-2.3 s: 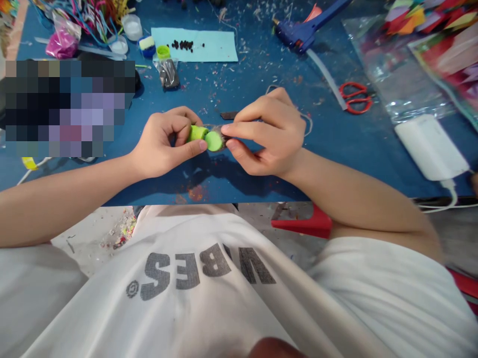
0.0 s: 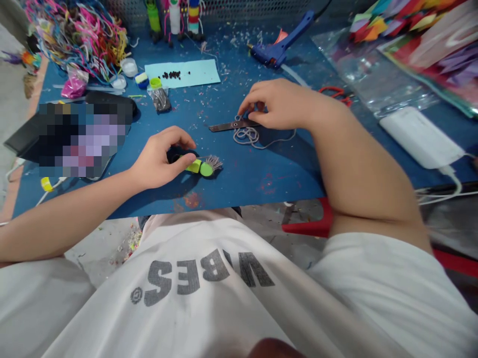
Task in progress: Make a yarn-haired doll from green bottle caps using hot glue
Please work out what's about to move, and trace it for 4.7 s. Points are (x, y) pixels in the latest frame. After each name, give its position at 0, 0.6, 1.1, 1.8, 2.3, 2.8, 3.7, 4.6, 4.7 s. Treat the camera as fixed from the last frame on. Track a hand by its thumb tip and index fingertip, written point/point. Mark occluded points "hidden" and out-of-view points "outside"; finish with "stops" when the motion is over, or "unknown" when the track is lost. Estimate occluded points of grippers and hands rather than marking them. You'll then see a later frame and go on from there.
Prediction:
long gray yarn: (246, 134) (247, 132) (283, 123) (251, 133) (251, 109) (245, 87) (199, 124) stops
dark metal knife blade: (230, 125) (230, 125) (236, 124) (243, 123) (275, 51) (253, 71) (214, 107) (222, 86) (223, 86)
left hand: (194, 158)/(192, 151) (191, 149)/(188, 150) (202, 136)/(195, 143) (167, 102)/(168, 121) (164, 103)/(164, 116) (162, 100)/(161, 114) (197, 116)/(191, 128) (197, 123)/(188, 126) (197, 126)/(189, 127)
right hand: (248, 121)/(238, 116) (232, 93)/(242, 94) (202, 134)/(203, 133) (258, 121)/(251, 120) (258, 82)/(256, 88) unknown

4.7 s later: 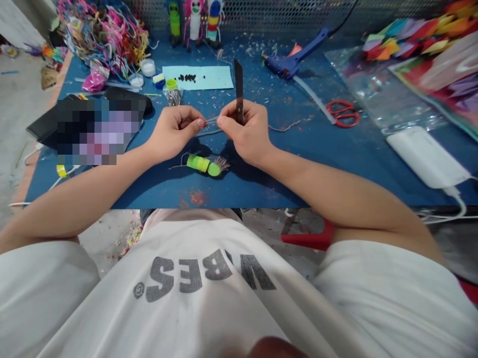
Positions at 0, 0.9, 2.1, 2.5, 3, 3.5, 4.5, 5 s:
green bottle-cap doll: (207, 165) (207, 165) (207, 165) (207, 165) (207, 165) (207, 165) (207, 165) (205, 146)
long gray yarn: (212, 125) (207, 128) (219, 129) (215, 127) (231, 121) (227, 122) stops
dark metal knife blade: (239, 89) (231, 105) (222, 113) (210, 116) (261, 61) (224, 108) (222, 117) (222, 117)
short gray yarn tuft: hidden hidden hidden hidden hidden (196, 111) (212, 131) (227, 138)
left hand: (209, 126)/(201, 127) (203, 116)/(202, 127) (197, 107)/(190, 122) (213, 123)/(200, 131) (205, 123)/(193, 130) (196, 118)/(187, 122) (215, 152)/(210, 144) (212, 155)/(210, 144)
right hand: (209, 114)/(221, 124) (209, 122)/(215, 131) (225, 118)/(228, 120) (218, 121)/(222, 126) (270, 72)/(265, 85) (222, 114)/(236, 115) (209, 137)/(212, 135) (230, 137)/(230, 140)

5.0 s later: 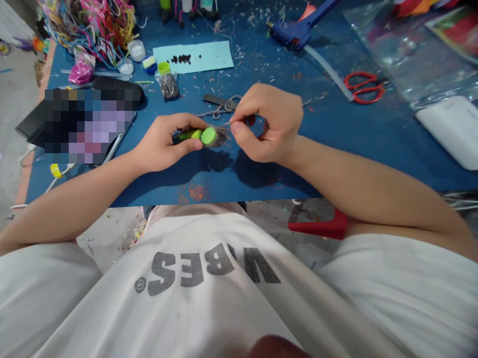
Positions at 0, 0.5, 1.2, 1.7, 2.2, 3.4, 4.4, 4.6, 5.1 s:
green bottle-cap doll: (202, 136) (202, 134) (202, 135) (201, 136) (201, 137) (214, 153) (206, 155) stops
dark metal knife blade: (220, 101) (220, 101) (220, 101) (220, 101) (220, 101) (220, 101) (220, 101) (221, 103) (225, 87)
short gray yarn tuft: (226, 126) (219, 130) (217, 130) (216, 130) (216, 126) hidden hidden hidden hidden
left hand: (209, 147)/(208, 134) (206, 147)/(207, 129) (207, 150)/(205, 129) (205, 154)/(209, 130) (205, 155)/(209, 129) (212, 161)/(207, 150) (209, 161)/(210, 148) (195, 128)/(194, 122) (190, 112)/(184, 116)
right hand: (228, 125)/(229, 128) (222, 135)/(221, 138) (219, 139)/(214, 132) (217, 139)/(212, 134) (213, 140)/(216, 136) (221, 184)/(202, 137) (240, 84)/(233, 82) (226, 103)/(228, 96) (238, 83)/(235, 92)

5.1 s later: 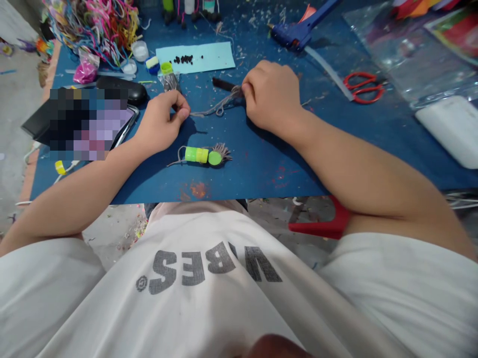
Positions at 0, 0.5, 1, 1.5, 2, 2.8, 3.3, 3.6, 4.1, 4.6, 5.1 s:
long gray yarn: (226, 102) (226, 96) (222, 95) (207, 108) (210, 110) (207, 111) (209, 107) (220, 97) (208, 107) (208, 105) (232, 98)
dark metal knife blade: (227, 87) (254, 54) (209, 132) (235, 97) (240, 68) (234, 74) (238, 72) (248, 83) (217, 99) (204, 103) (285, 9)
left hand: (192, 111)/(186, 116) (173, 84)/(177, 82) (207, 110)/(200, 103) (208, 113)/(207, 107) (215, 114)/(207, 124) (207, 111)/(207, 118) (210, 106)/(203, 120) (202, 98)/(195, 115) (194, 90)/(190, 111) (207, 110)/(198, 120) (199, 108)/(184, 120)
right hand: (239, 83)/(236, 92) (266, 55)/(256, 57) (209, 123)/(202, 111) (202, 111)/(211, 117) (207, 101)/(210, 111) (204, 102)/(214, 111) (207, 101)/(214, 110) (249, 59)/(233, 91) (223, 99)/(228, 107) (209, 110)/(216, 114) (271, 33)/(259, 62)

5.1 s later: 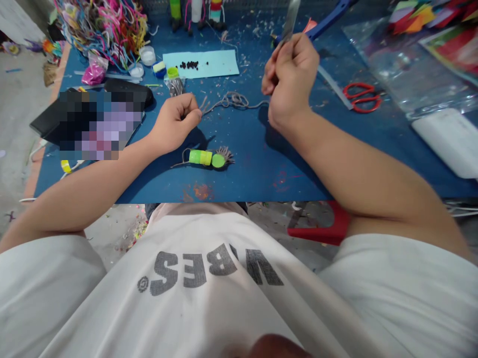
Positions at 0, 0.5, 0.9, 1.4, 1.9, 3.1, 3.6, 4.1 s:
green bottle-cap doll: (209, 158) (209, 158) (209, 158) (209, 158) (211, 146) (231, 35) stops
dark metal knife blade: (290, 22) (230, 77) (237, 79) (217, 97) (237, 114) stops
blue hot glue gun: (306, 35) (306, 35) (306, 35) (306, 35) (326, 14) outside outside outside
short gray yarn tuft: (203, 103) (211, 108) (202, 125) (202, 125) (202, 125) hidden hidden hidden
left hand: (204, 112)/(189, 123) (210, 116)/(199, 126) (198, 119)/(207, 104) (208, 151)/(198, 154) (202, 157)/(197, 162) (245, 68)/(233, 75) stops
right hand: (276, 44)/(264, 70) (215, 99)/(224, 112) (220, 98)/(226, 110) (224, 89)/(223, 102) (267, 60)/(258, 61) outside outside outside

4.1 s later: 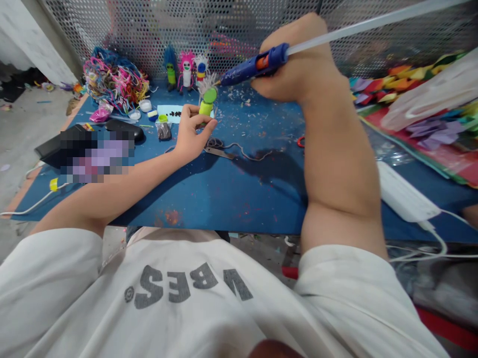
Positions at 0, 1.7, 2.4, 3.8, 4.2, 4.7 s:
green bottle-cap doll: (208, 101) (210, 104) (208, 103) (180, 168) (181, 172) (185, 172)
blue hot glue gun: (255, 66) (258, 69) (291, 29) (250, 110) stops
short gray yarn tuft: hidden hidden hidden (191, 185) (207, 169) (206, 168)
left hand: (218, 122)/(213, 125) (218, 122)/(212, 127) (217, 121)/(211, 126) (181, 186)/(170, 191) (183, 182)/(164, 192) (184, 183)/(165, 193)
right hand: (255, 79)/(263, 73) (257, 84)/(266, 77) (274, 48)/(278, 42) (194, 189)/(187, 190) (203, 177)/(197, 174) (196, 176)/(197, 175)

